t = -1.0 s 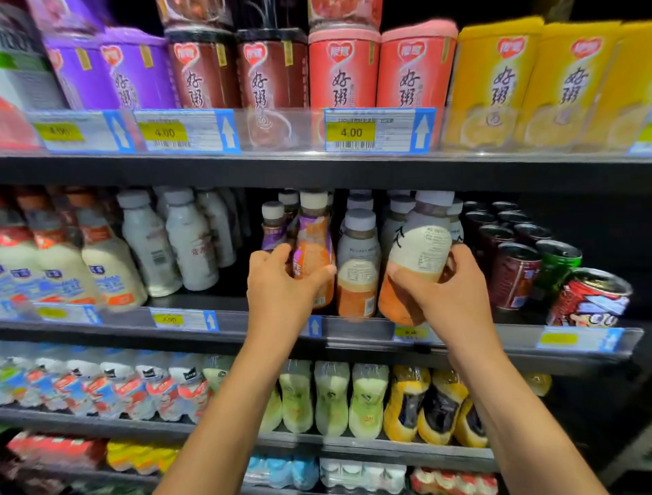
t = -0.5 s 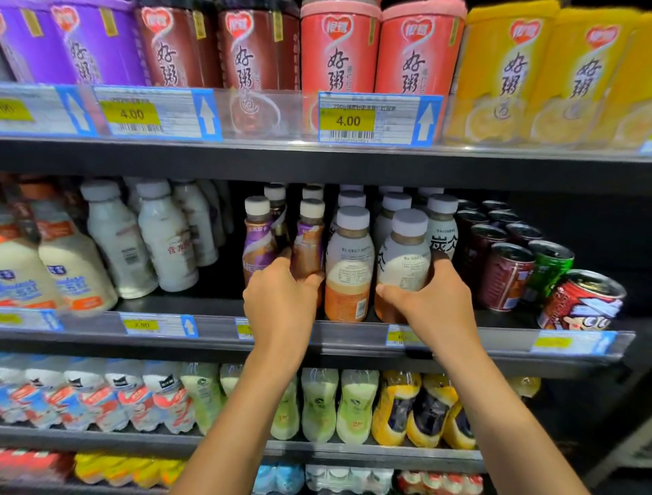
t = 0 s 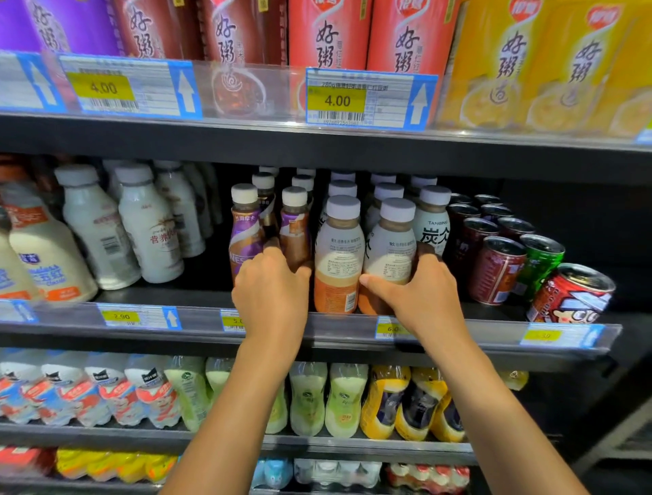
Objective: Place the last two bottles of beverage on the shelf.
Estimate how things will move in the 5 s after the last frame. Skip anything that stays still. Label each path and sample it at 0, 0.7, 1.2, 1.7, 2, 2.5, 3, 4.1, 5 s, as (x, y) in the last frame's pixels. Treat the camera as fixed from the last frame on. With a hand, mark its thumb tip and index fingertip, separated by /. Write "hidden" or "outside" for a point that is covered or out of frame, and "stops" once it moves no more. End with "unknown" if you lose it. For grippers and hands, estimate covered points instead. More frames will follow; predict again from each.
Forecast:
white and orange Tanbing bottle: (389, 257) (393, 260) (440, 263) (443, 261) (442, 261) (441, 261) (440, 260) hidden (432, 264)
white and orange Tanbing bottle: (339, 256) (343, 254) (384, 257) (387, 256) (391, 256) (390, 256) (391, 255) (382, 260) (382, 260)
left hand: (299, 263)/(280, 270) (361, 270)/(314, 258) (410, 272)/(357, 267) (400, 284)/(365, 272) (415, 281)/(365, 266) (408, 283)/(365, 270) (410, 283)/(365, 271) (293, 232)/(291, 242) (259, 276)/(243, 238)
right hand: (363, 273)/(402, 260) (375, 268)/(415, 254) (438, 278)/(457, 244) (433, 279)/(459, 236) (439, 281)/(459, 236) (431, 282)/(453, 234) (431, 281)/(456, 233) (393, 214)/(411, 195) (270, 265)/(304, 272)

